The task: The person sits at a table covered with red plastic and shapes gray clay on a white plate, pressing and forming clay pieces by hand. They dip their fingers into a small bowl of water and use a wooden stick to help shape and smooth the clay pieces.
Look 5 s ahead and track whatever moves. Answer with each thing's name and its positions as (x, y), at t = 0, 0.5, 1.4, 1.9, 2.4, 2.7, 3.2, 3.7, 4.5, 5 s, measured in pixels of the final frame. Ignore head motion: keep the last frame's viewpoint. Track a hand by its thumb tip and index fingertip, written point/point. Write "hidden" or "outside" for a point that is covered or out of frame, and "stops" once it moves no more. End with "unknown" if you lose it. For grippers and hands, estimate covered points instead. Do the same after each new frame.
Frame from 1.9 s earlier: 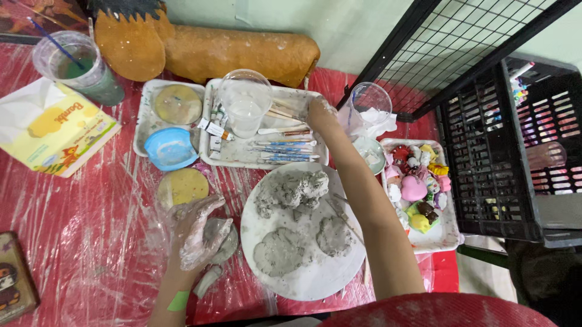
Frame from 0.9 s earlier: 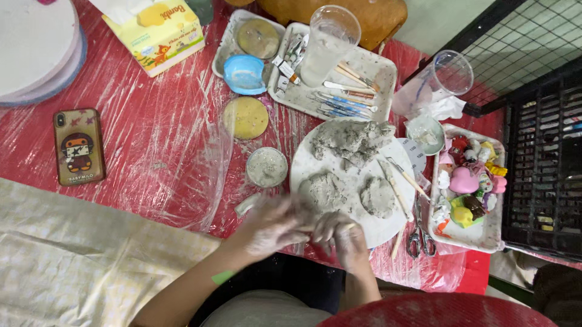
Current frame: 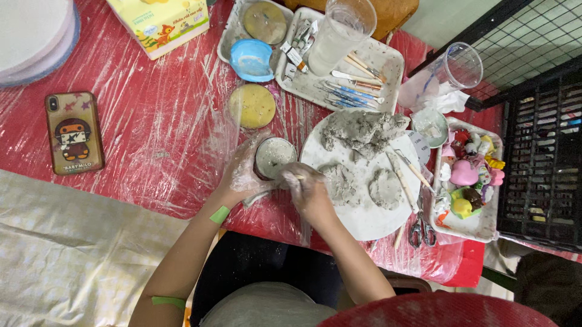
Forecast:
wooden sculpting stick: (295, 176) (310, 145) (312, 167) (291, 167) (293, 154) (300, 151) (312, 144) (304, 145) (309, 162) (312, 159)
left hand: (286, 182)/(271, 129) (289, 178)/(278, 126) (287, 180)/(276, 128) (290, 178)/(279, 124) (289, 177)/(279, 126) (291, 179)/(279, 125) (289, 182)/(279, 128) stops
right hand: (285, 172)/(280, 169) (301, 140)/(291, 150) (304, 163)/(293, 168) (276, 164)/(275, 159) (281, 150)/(278, 151) (263, 159)/(260, 162) (299, 141)/(293, 149) (290, 142)/(285, 146) (319, 160)/(312, 168) (326, 146)/(316, 152)

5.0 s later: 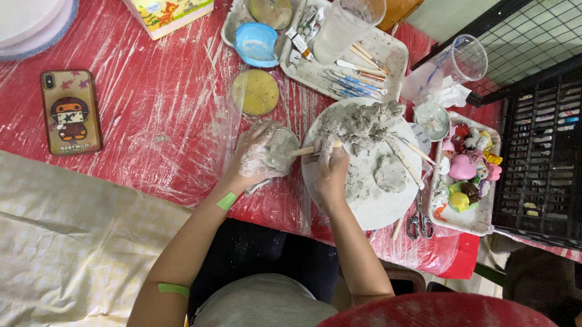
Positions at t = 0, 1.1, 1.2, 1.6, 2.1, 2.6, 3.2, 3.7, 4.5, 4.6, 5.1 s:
wooden sculpting stick: (314, 149) (315, 148) (317, 150) (324, 142) (364, 193) (357, 199) (365, 199) (372, 195) (292, 164) (293, 163) (293, 155)
left hand: (290, 173)/(284, 120) (293, 172)/(283, 118) (294, 170)/(282, 117) (296, 166)/(281, 123) (337, 198)/(341, 166) (322, 206)/(333, 182) (317, 217)/(327, 196) (287, 192)/(285, 157) (276, 168)/(255, 119) (276, 168)/(255, 120) (278, 169)/(250, 117)
right hand: (328, 136)/(318, 142) (332, 135)/(322, 142) (339, 135)/(328, 142) (351, 135)/(335, 142) (381, 199)/(373, 194) (373, 206)/(365, 203) (388, 212)/(385, 208) (402, 211)/(385, 201) (299, 177)/(292, 166) (301, 177)/(294, 168) (303, 157)/(296, 157)

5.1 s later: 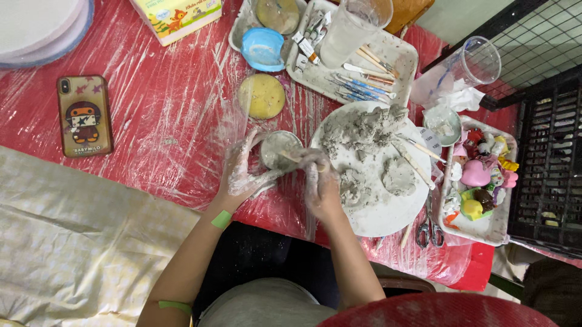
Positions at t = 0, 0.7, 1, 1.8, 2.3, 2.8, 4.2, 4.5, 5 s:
wooden sculpting stick: (299, 160) (308, 165) (316, 162) (319, 158) (327, 155) (376, 194) (369, 203) (369, 203) (371, 207)
left hand: (285, 173)/(257, 121) (285, 174)/(258, 125) (285, 174)/(261, 127) (286, 173)/(273, 139) (283, 163)/(281, 151) (339, 194)/(348, 182) (326, 215)/(334, 185) (345, 207)/(350, 173) (344, 189)/(351, 180)
right hand: (309, 162)/(303, 162) (328, 162)/(318, 167) (323, 159)/(316, 160) (332, 148)/(325, 148) (351, 145)/(336, 149) (403, 197)/(392, 196) (394, 220)/(386, 214) (397, 219)/(389, 214) (395, 222)/(385, 217)

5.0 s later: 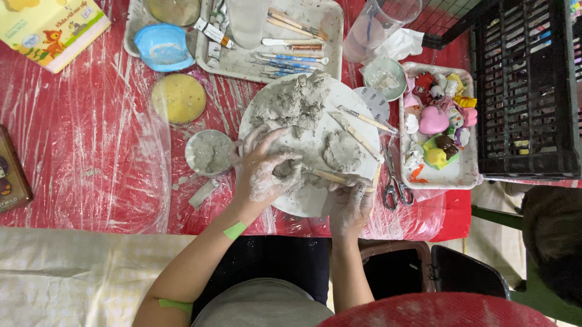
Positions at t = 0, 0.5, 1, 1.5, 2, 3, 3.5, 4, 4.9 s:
wooden sculpting stick: (334, 178) (340, 177) (340, 182) (350, 174) (252, 146) (255, 158) (253, 161) (254, 149) (338, 140)
small round bowl of gray clay paste: (210, 153) (210, 153) (210, 153) (210, 153) (212, 146) (216, 144) (218, 146) (221, 146) (219, 151)
left hand: (295, 167)/(298, 156) (292, 178)/(288, 170) (284, 198)/(286, 171) (260, 191)/(248, 157) (224, 167)/(193, 125) (223, 167)/(211, 140) (223, 167)/(198, 133) (224, 166)/(200, 132) (222, 177)/(201, 150)
right hand: (360, 187)/(350, 184) (368, 189)/(357, 186) (368, 194)/(356, 188) (380, 185)/(369, 183) (256, 152)/(250, 148) (264, 164)/(262, 162) (260, 164)/(259, 166) (257, 145)/(256, 153) (367, 135)/(356, 133)

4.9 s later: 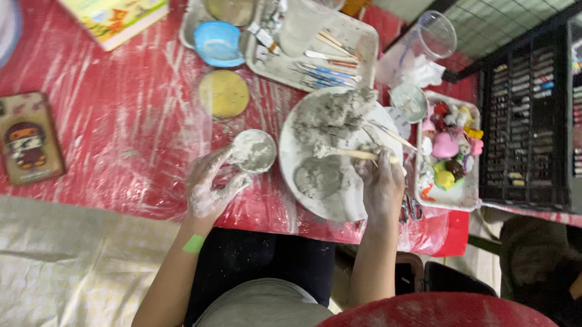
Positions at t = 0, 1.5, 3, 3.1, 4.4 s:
wooden sculpting stick: (356, 154) (355, 186) (351, 195) (349, 196) (349, 170)
left hand: (248, 177)/(235, 148) (289, 185)/(297, 162) (306, 190)/(319, 183) (304, 189)/(316, 183) (297, 201)/(308, 165)
right hand: (385, 153)/(375, 151) (388, 197)/(380, 191) (377, 205)/(376, 200) (378, 206)/(377, 202) (370, 181)/(368, 178)

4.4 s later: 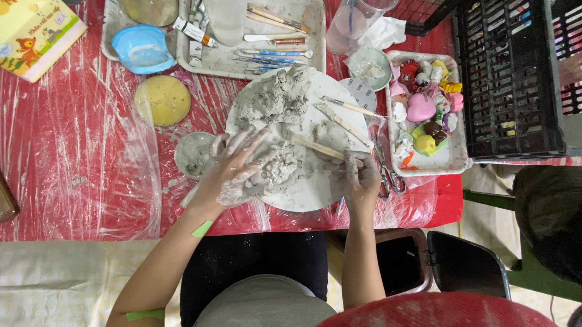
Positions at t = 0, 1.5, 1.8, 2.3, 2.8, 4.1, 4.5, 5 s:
wooden sculpting stick: (325, 150) (331, 181) (353, 167) (286, 173) (221, 134) hidden hidden (205, 142)
small round bowl of gray clay paste: (198, 155) (198, 155) (198, 155) (198, 155) (198, 155) (199, 141) (204, 141) (197, 147)
left hand: (270, 192)/(275, 152) (262, 187)/(250, 164) (223, 180)/(218, 163) (187, 175)/(175, 156) (227, 168)/(186, 144) (233, 154)/(185, 111) (211, 160)/(163, 110) (259, 197)/(238, 164)
right hand: (348, 158)/(346, 154) (355, 198)/(351, 194) (375, 186)/(373, 182) (310, 183)/(309, 179) (235, 140)/(224, 129) (220, 145)/(217, 126) (227, 129)/(224, 129) (352, 147)/(349, 131)

